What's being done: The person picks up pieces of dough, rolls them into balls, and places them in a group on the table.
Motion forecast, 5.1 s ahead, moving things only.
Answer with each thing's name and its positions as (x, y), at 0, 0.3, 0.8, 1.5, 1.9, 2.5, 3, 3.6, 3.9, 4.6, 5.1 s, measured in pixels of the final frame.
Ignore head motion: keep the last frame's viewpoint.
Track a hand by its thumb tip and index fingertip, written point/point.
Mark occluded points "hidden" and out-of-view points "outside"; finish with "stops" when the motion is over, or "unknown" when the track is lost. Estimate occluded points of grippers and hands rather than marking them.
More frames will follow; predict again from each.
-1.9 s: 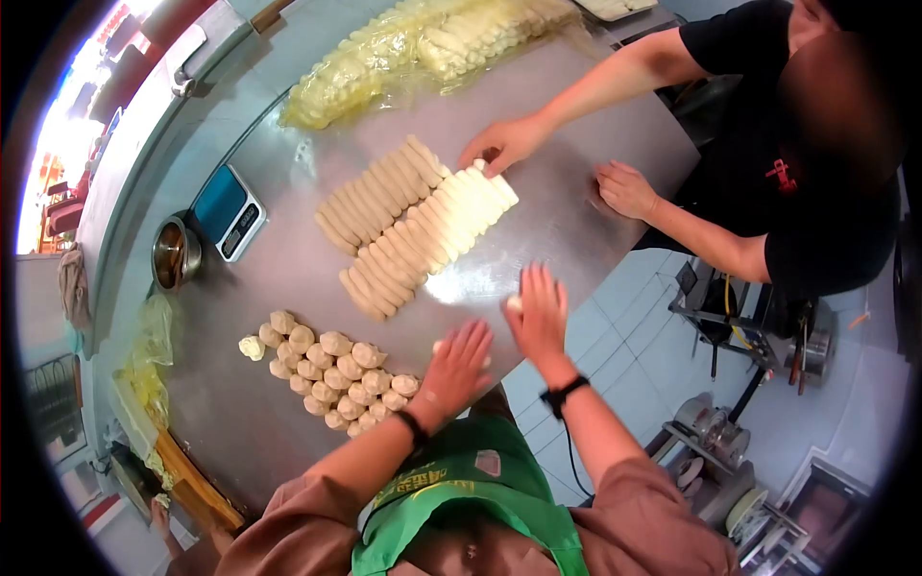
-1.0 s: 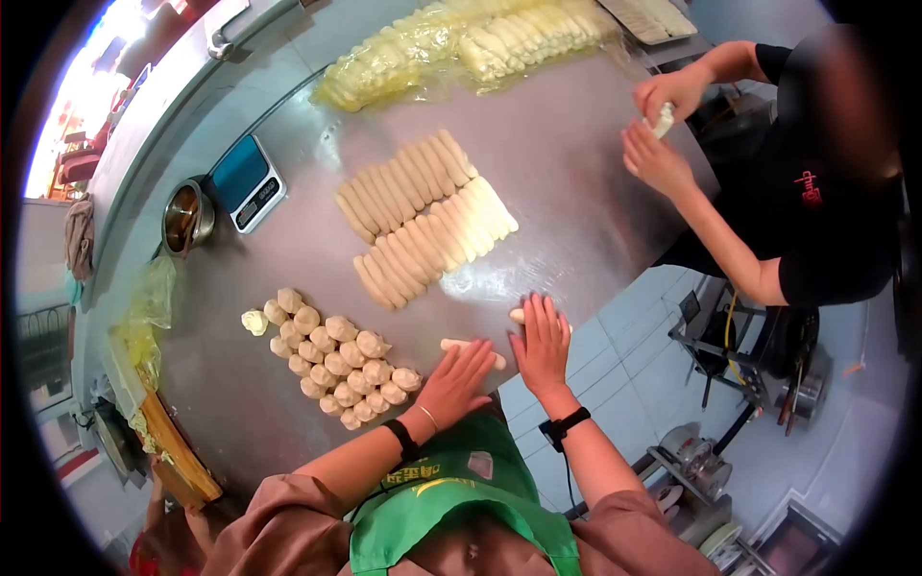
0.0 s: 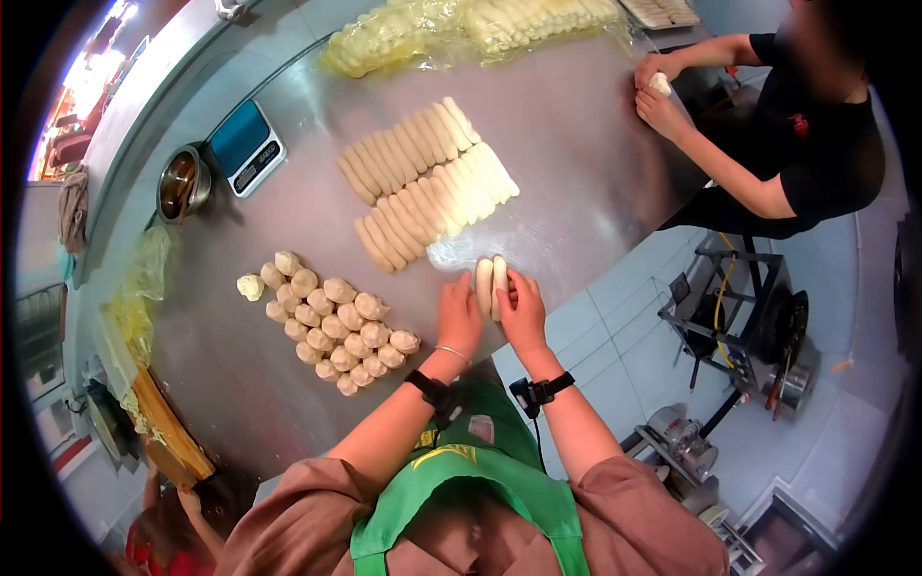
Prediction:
pale dough piece: (484, 287) (487, 282) (507, 157) (491, 165) (505, 165) stops
pale dough piece: (500, 285) (500, 281) (518, 154) (498, 160) (514, 159) stops
pale dough piece: (272, 275) (272, 275) (272, 275) (272, 275) (272, 275) (272, 273) (253, 258) (457, 323) (455, 343) (478, 293) (485, 281)
pale dough piece: (287, 262) (287, 262) (287, 262) (287, 262) (287, 262) (283, 261) (323, 222) (529, 281) (529, 304) (560, 257) (558, 243)
left hand: (472, 293)/(468, 267) (481, 295)/(481, 266) (397, 229)/(381, 208) (377, 223)/(357, 210) (372, 232)/(347, 213) (273, 264)/(262, 263) (237, 236)/(253, 234) (487, 321)/(488, 283) (487, 353)/(484, 309) (515, 301)/(516, 252) (518, 294)/(523, 247)
right hand: (498, 289)/(506, 267) (486, 288)/(504, 264) (508, 164)/(521, 139) (501, 150)/(498, 128) (533, 163)/(535, 150) (278, 264)/(283, 243) (304, 207)/(306, 206) (505, 261)/(527, 233) (503, 296)/(526, 266) (536, 230)/(559, 202) (539, 216)/(559, 191)

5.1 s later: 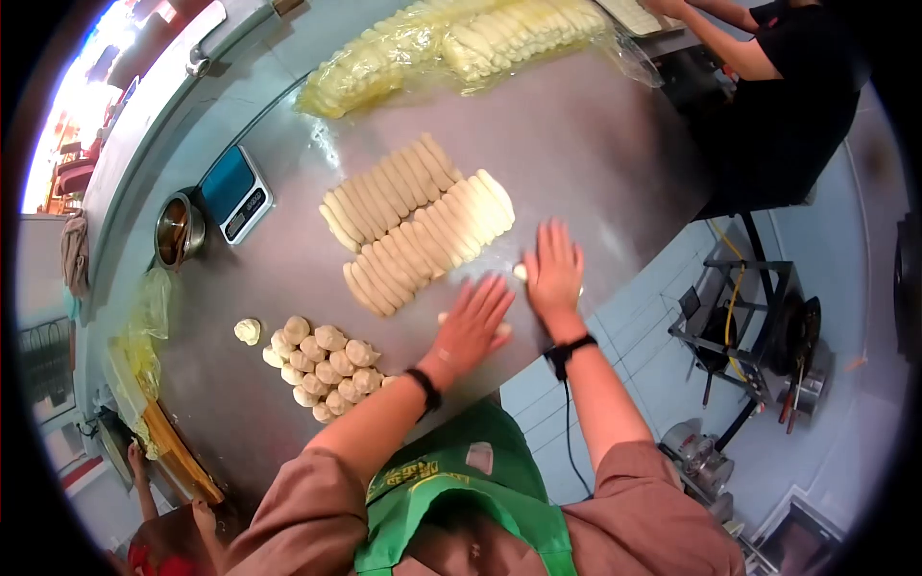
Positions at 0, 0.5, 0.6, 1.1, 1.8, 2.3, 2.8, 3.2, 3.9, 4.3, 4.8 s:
pale dough piece: (474, 324) (464, 313) (472, 311) (363, 285) (332, 231) (331, 237) (331, 237) (331, 237) (331, 237) (331, 237) hidden
pale dough piece: (549, 281) (508, 318) (487, 312) (373, 278) (341, 225) (341, 230) (341, 230) (341, 230) (341, 230) (341, 230) hidden
pale dough piece: (248, 331) (248, 331) (248, 331) (248, 331) (248, 331) (246, 326) (239, 324) (250, 337) (240, 327) (279, 327) (255, 365)
left hand: (507, 338)/(510, 290) (468, 325)/(461, 305) (475, 326)/(465, 304) (368, 289)/(366, 282) (329, 215)/(300, 205) (246, 311)/(225, 300) (219, 321)/(220, 308) (257, 336)/(239, 317) (239, 317)/(236, 321) (231, 301)/(258, 308) (197, 342)/(212, 292)
right hand: (528, 255)/(547, 227) (506, 318)/(511, 301) (493, 324)/(495, 308) (481, 291)/(474, 263) (499, 273)/(501, 239) (499, 273)/(499, 239) (502, 270)/(498, 238) (504, 270)/(500, 239) (503, 271)/(500, 239) (503, 272)/(502, 245) (244, 374)/(242, 324)

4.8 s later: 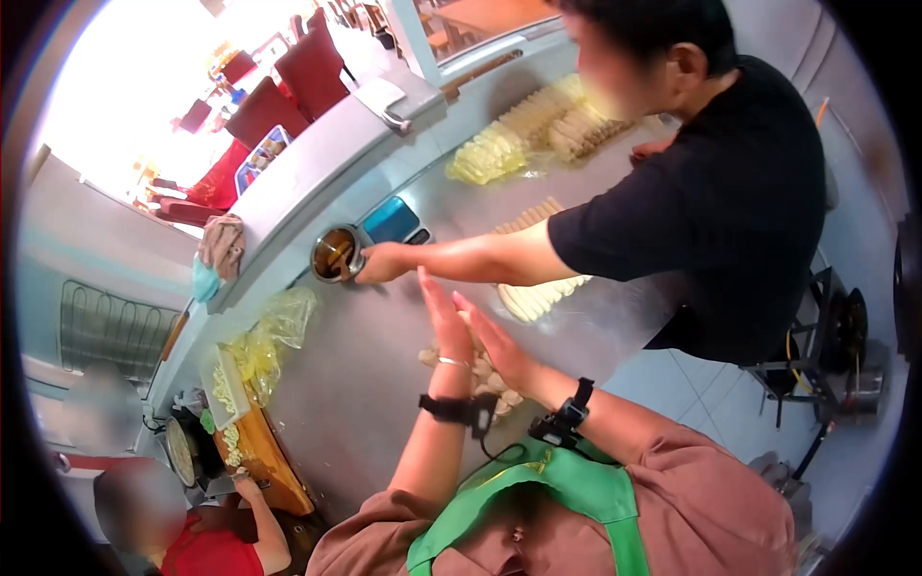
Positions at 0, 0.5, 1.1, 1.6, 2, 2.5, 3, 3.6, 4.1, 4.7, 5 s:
pale dough piece: (460, 320) (429, 346) (392, 394) (380, 413) (385, 437) (377, 447) (424, 420) (376, 414) (376, 408) (398, 406) (398, 413)
left hand: (435, 284)/(431, 267) (413, 342)/(387, 295) (395, 390)/(391, 354) (390, 401)/(372, 370) (380, 409)/(397, 387) (377, 416)/(394, 392) (411, 399)/(405, 369) (356, 356)/(316, 320) (309, 359)/(312, 313) (402, 399)/(386, 369) (410, 408)/(384, 368)
right hand: (477, 301)/(462, 284) (414, 296)/(388, 284) (405, 341)/(377, 340) (391, 387)/(364, 361) (392, 399)/(380, 394) (391, 425)/(370, 395) (405, 346)/(373, 331) (390, 371)/(352, 349) (367, 394)/(352, 368) (389, 376)/(376, 347) (390, 389)/(370, 352)

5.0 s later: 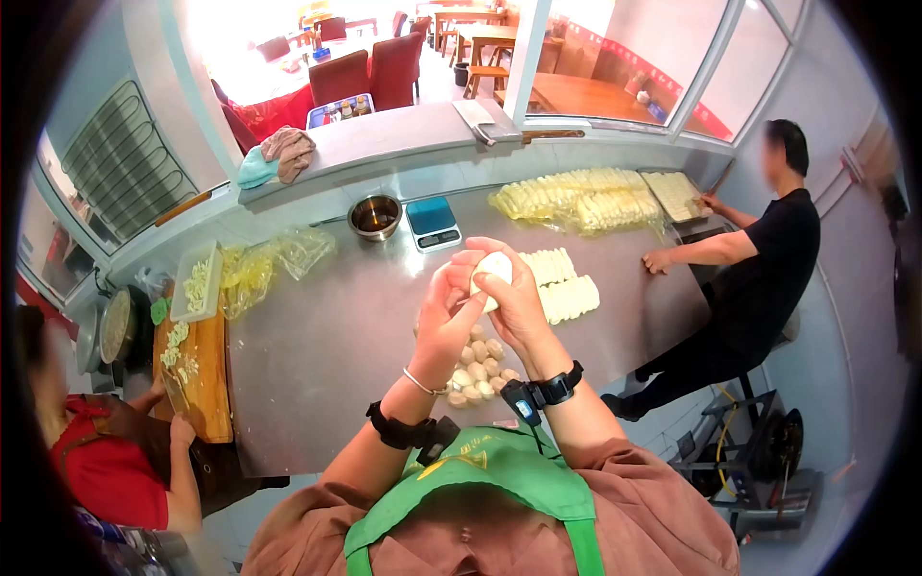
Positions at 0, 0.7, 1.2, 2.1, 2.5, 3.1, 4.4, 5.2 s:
pale dough piece: (491, 278) (491, 282) (585, 292) (542, 285) (497, 279) (501, 289) (531, 332) (542, 344)
left hand: (484, 291)/(474, 258) (494, 270)/(474, 243) (581, 288)/(573, 253) (540, 263)/(529, 227) (493, 233)/(475, 212) (500, 302)/(498, 288) (516, 345)/(519, 360) (444, 366)/(443, 371)
right hand: (479, 269)/(471, 241) (511, 268)/(475, 263) (584, 262)/(551, 253) (570, 257)/(528, 246) (517, 272)/(496, 254) (516, 257)/(509, 249) (521, 305)/(520, 316) (538, 324)/(523, 338)

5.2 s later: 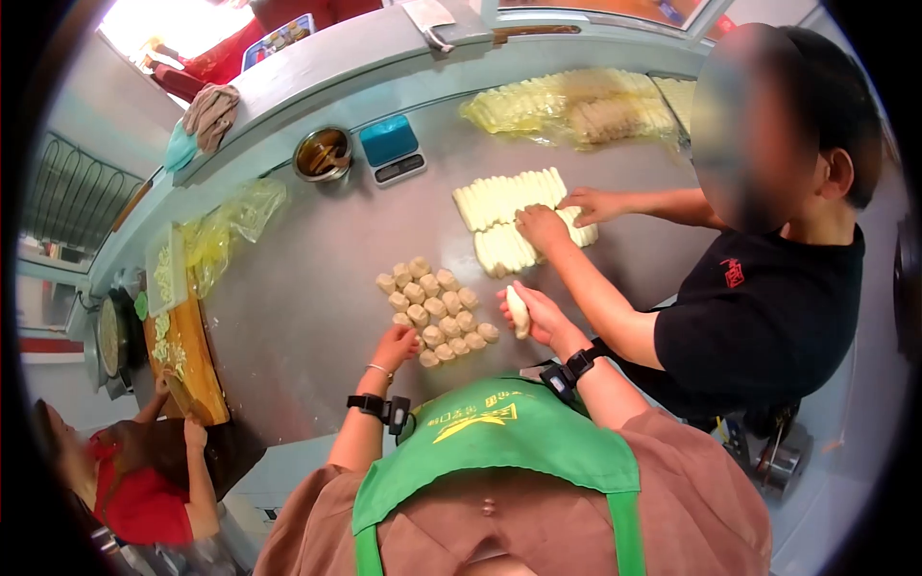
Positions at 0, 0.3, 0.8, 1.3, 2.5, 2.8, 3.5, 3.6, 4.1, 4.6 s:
pale dough piece: (517, 311) (523, 322) (543, 357) (534, 349) (567, 186) stops
pale dough piece: (468, 298) (468, 298) (470, 296) (453, 301) (428, 333) (441, 314) (424, 334) (420, 340) (401, 361) (546, 308)
pale dough piece: (447, 279) (447, 279) (447, 279) (447, 279) (447, 279) (447, 279) (447, 279) (447, 279) (478, 279) (603, 296)
left hand: (413, 324)/(413, 327) (440, 313)/(437, 310) (474, 297)/(479, 293) (450, 275)/(461, 287) (419, 303)/(426, 311) (435, 285)/(442, 294) (410, 299)/(423, 312) (405, 305)/(419, 318) (392, 330)/(405, 339) (558, 319)/(561, 307)
right hand: (516, 277)/(499, 294) (520, 286)/(505, 304) (539, 329)/(530, 337) (529, 332)/(524, 329) (568, 180)/(567, 170) (570, 183)/(567, 171) (476, 282)/(475, 278) (455, 286)/(459, 277) (481, 275)/(474, 265) (587, 297)/(598, 282)

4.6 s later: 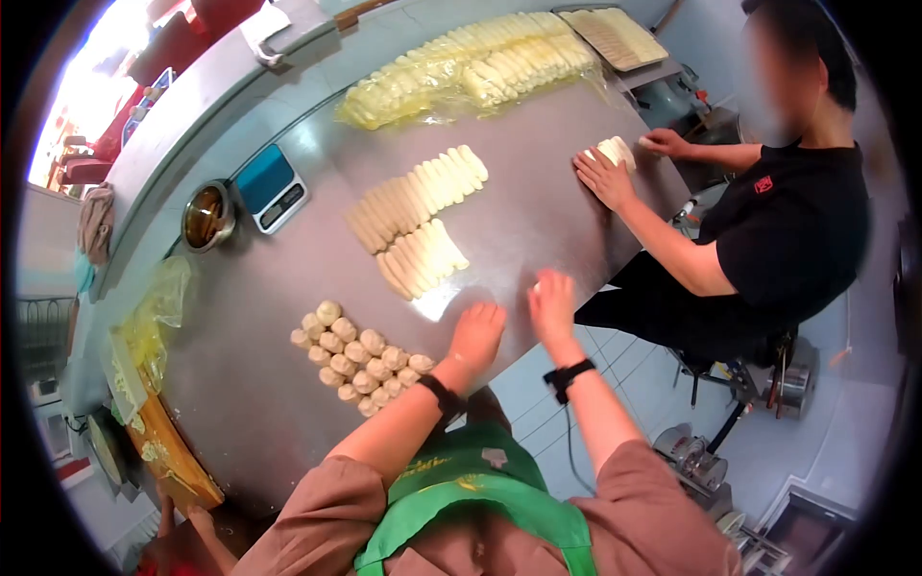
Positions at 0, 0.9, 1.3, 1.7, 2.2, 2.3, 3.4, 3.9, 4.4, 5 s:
pale dough piece: (480, 320) (488, 286) (485, 289) (480, 301) (491, 297) (492, 292) (453, 240) stops
pale dough piece: (546, 287) (545, 252) (542, 250) (528, 281) (504, 292) (502, 289) (459, 235) stops
pale dough piece: (329, 311) (329, 311) (329, 311) (329, 311) (329, 311) (329, 311) (329, 311) (329, 309) (434, 302) (476, 338)
pale dough piece: (372, 341) (372, 341) (372, 341) (372, 341) (372, 341) (372, 341) (372, 341) (370, 339) (516, 293) (534, 296)
left hand: (496, 330)/(496, 316) (522, 290)/(516, 248) (515, 306)/(514, 268) (489, 308)/(484, 288) (494, 309)/(485, 280) (494, 303)/(484, 273) (388, 275)/(368, 256) (333, 311)/(323, 300) (443, 302)/(443, 289) (503, 347)/(502, 309)
right hand: (526, 293)/(536, 273) (517, 227)/(530, 201) (522, 230)/(534, 204) (531, 288)/(532, 272) (506, 300)/(510, 274) (506, 296)/(508, 270) (446, 253)/(445, 227) (369, 343)/(372, 323) (511, 284)/(507, 277) (511, 291)/(524, 262)

